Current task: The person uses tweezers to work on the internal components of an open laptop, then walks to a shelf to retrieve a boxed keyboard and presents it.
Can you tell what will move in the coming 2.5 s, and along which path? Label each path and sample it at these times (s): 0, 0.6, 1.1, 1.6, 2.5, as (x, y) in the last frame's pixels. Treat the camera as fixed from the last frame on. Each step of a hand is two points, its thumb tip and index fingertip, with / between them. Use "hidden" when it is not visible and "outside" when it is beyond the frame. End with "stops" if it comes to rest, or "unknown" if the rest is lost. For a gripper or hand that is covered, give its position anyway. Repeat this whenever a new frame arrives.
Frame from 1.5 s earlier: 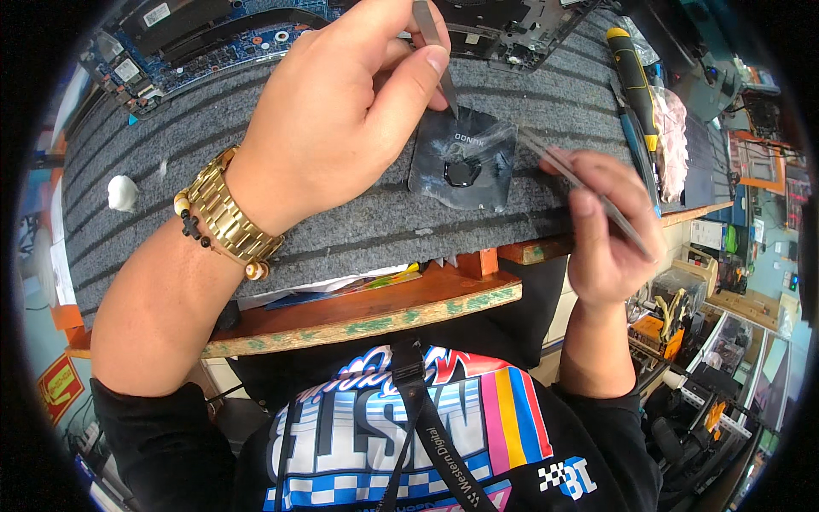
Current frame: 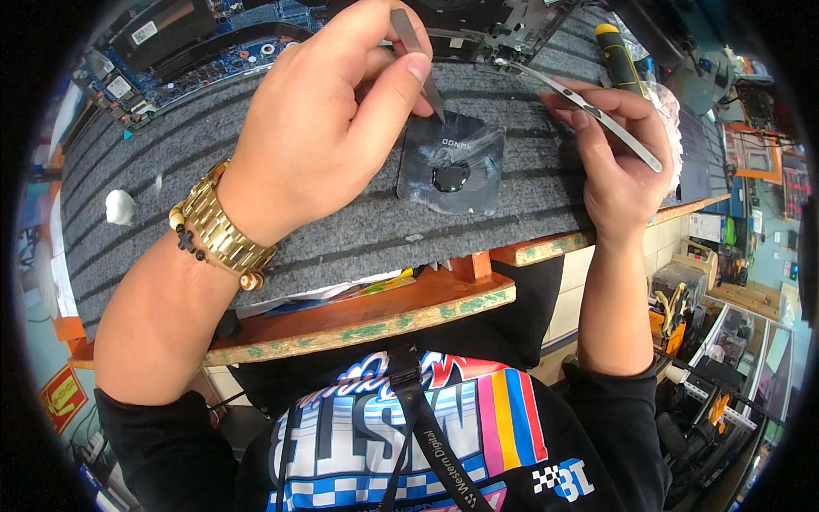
right hand: (580, 114)/(585, 92) (572, 104)/(576, 86) (570, 106)/(576, 88) stops

